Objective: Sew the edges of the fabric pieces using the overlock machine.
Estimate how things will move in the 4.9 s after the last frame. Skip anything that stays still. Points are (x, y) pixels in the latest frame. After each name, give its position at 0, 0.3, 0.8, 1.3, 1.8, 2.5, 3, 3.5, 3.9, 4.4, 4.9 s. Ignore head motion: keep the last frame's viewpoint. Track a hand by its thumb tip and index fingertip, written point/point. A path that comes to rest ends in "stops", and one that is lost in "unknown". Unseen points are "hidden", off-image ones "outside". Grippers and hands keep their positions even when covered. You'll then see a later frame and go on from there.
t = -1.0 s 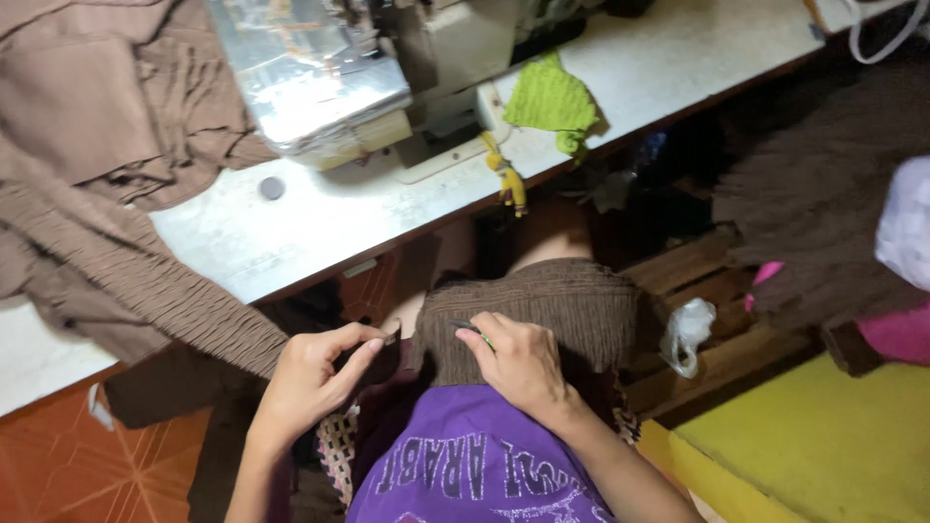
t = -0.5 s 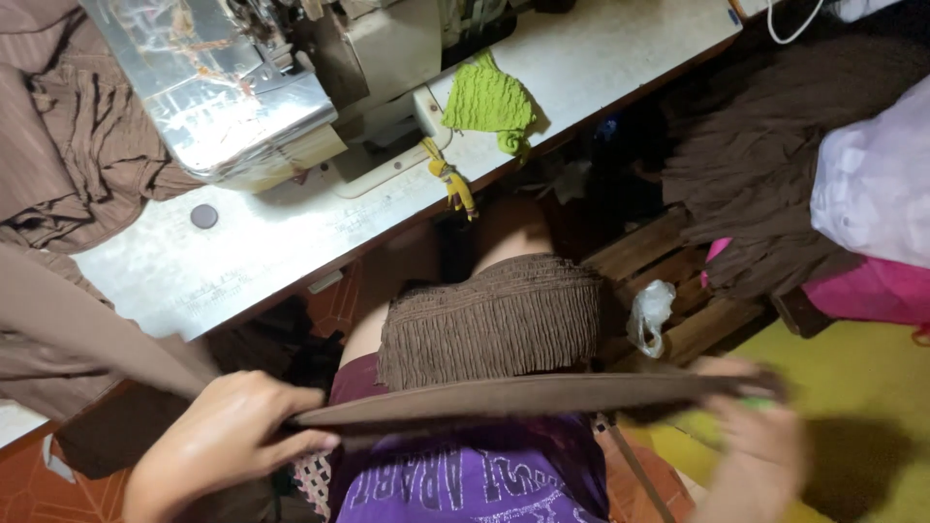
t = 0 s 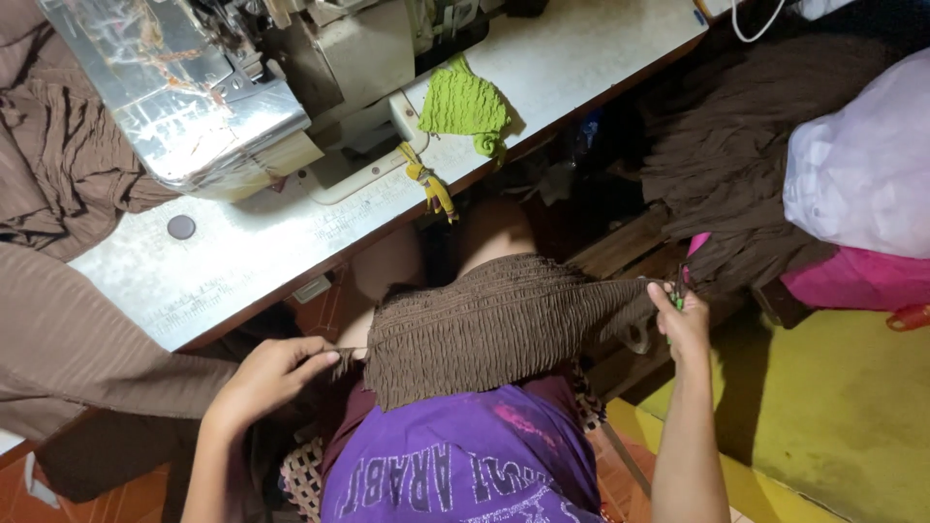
green-handled thread snips: (677, 295) (676, 291) (469, 336) (434, 338) (860, 405) (665, 297) (387, 320) (469, 368) (874, 432) (702, 321) (686, 302)
brown crinkled fabric strip: (509, 328) (506, 324) (472, 317) (472, 317) (472, 317) hidden hidden hidden hidden hidden hidden
brown crinkled fabric strip: (94, 341) (93, 340) (65, 311) (51, 311) (568, 396) (479, 322) (479, 322) (479, 322) (479, 322) hidden hidden
brown crinkled fabric strip: hidden hidden hidden hidden (88, 338) (108, 353) (56, 344) (129, 337) (564, 391) (515, 341) (509, 338)
brown crinkled fabric strip: hidden hidden hidden hidden hidden hidden hidden hidden (85, 338) (76, 366) (104, 364)
left hand: (334, 356)/(336, 366) (320, 346)/(326, 357) (350, 340)/(343, 351) (356, 357)/(355, 363) (306, 416)/(305, 404) (334, 342)/(332, 355) (343, 341)/(343, 340) (417, 380)/(420, 350) (271, 408)/(271, 403) (312, 352)/(314, 360) (314, 346)/(322, 343)
right hand: (654, 284)/(661, 292) (648, 284)/(657, 289) (446, 332)/(460, 320) (399, 354)/(407, 322) (795, 381)/(810, 381) (643, 289)/(653, 284) (384, 334)/(401, 325) (422, 385)/(424, 371) (812, 399)/(815, 383) (676, 311)/(689, 310) (648, 297)/(668, 297)

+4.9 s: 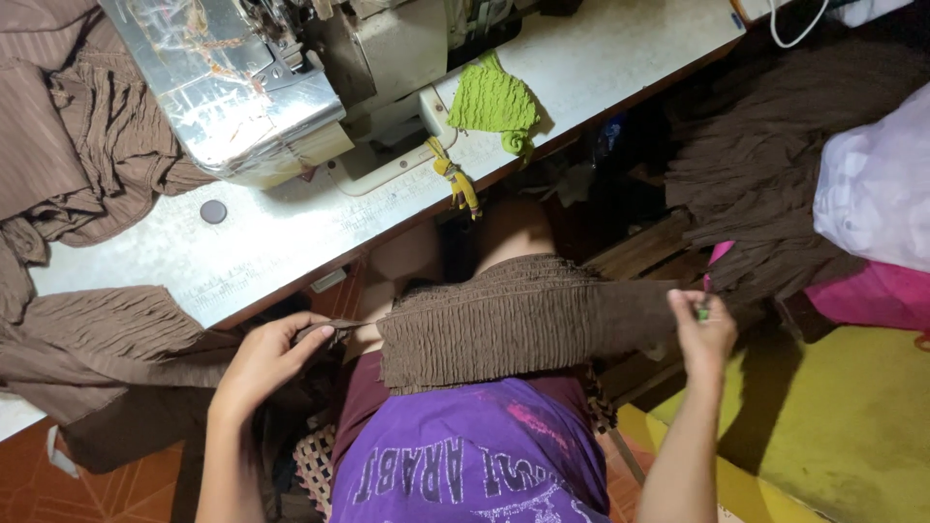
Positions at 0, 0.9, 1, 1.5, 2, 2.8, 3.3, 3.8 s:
green-handled thread snips: (703, 305) (434, 316) (443, 325) (835, 370) (767, 339) (478, 336) (445, 344) (886, 430)
brown crinkled fabric strip: (523, 331) (477, 310) (477, 310) (477, 310) hidden hidden hidden hidden
brown crinkled fabric strip: (128, 334) (87, 320) (87, 322) (614, 363) (564, 332) (502, 305) (489, 315) (489, 315)
brown crinkled fabric strip: hidden hidden hidden (194, 367) (290, 405) (321, 376) (334, 397) (578, 456)
left hand: (328, 331)/(336, 329) (346, 339)/(346, 342) (367, 338)/(363, 351) (331, 426)/(316, 422) (299, 357)/(282, 376) (334, 337)/(343, 341) (351, 361)/(362, 367) (322, 482)/(318, 480)
right hand: (664, 298)/(685, 299) (410, 326)/(422, 310) (404, 341)/(412, 302) (803, 344)/(829, 308) (738, 314)/(749, 327) (455, 332)/(464, 313) (411, 371)/(409, 315) (830, 404)/(835, 408)

